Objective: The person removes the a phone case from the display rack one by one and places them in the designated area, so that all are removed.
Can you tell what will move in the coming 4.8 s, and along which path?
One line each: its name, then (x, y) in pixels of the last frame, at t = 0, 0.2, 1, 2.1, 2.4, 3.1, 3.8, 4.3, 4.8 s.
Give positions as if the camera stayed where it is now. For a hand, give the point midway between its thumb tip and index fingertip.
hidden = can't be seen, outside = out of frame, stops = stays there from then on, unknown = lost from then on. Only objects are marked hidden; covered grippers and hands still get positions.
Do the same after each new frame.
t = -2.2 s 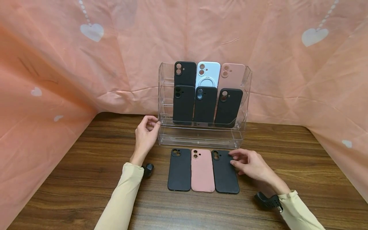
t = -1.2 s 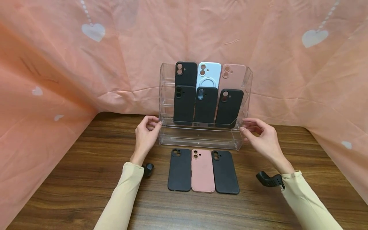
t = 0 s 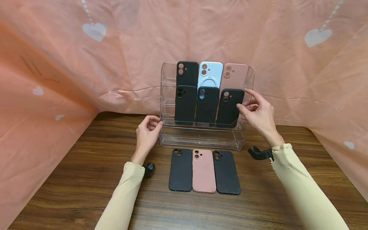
black phone case: (230, 108) (230, 108) (230, 110) (243, 99) (252, 97) (260, 117) (261, 138) (260, 153) (258, 164)
right hand: (244, 97) (243, 97) (245, 100) (259, 95) (270, 93) (279, 113) (279, 129) (275, 139) (271, 148)

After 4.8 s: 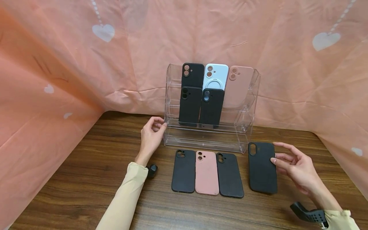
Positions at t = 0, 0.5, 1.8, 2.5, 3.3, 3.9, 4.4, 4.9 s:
black phone case: (262, 167) (260, 175) (254, 180) stops
right hand: (276, 151) (269, 158) (259, 167) (259, 164) (264, 134) (256, 120) (247, 109) (238, 103)

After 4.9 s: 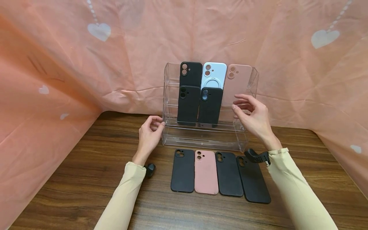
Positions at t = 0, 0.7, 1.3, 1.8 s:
right hand: (237, 102) (226, 96) (223, 93) (223, 96)

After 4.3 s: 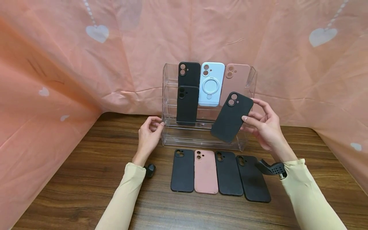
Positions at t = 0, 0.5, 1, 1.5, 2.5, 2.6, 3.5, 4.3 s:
black phone case: (232, 117) (241, 129) (250, 141) (261, 155) (282, 178) (283, 179) (278, 177) (276, 179)
right hand: (250, 108) (259, 118) (269, 129) (279, 142) (298, 163) (298, 163) (286, 159) (280, 164)

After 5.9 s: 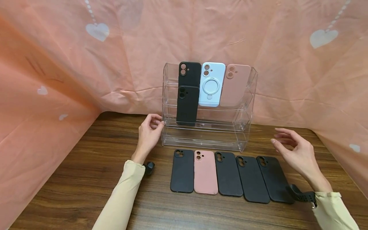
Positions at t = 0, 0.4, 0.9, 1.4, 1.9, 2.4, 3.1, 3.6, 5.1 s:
right hand: (276, 136) (269, 128) (261, 123) (254, 120) (245, 115) (233, 112) (215, 106) (207, 105) (202, 104)

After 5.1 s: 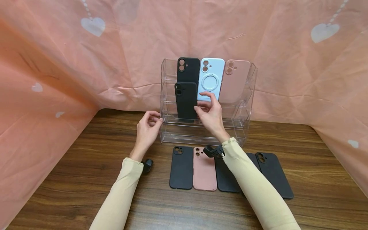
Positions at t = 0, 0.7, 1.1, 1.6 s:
black phone case: (186, 100) (193, 98) (199, 99) (207, 99)
right hand: (201, 101) (206, 98) (212, 99) (220, 99)

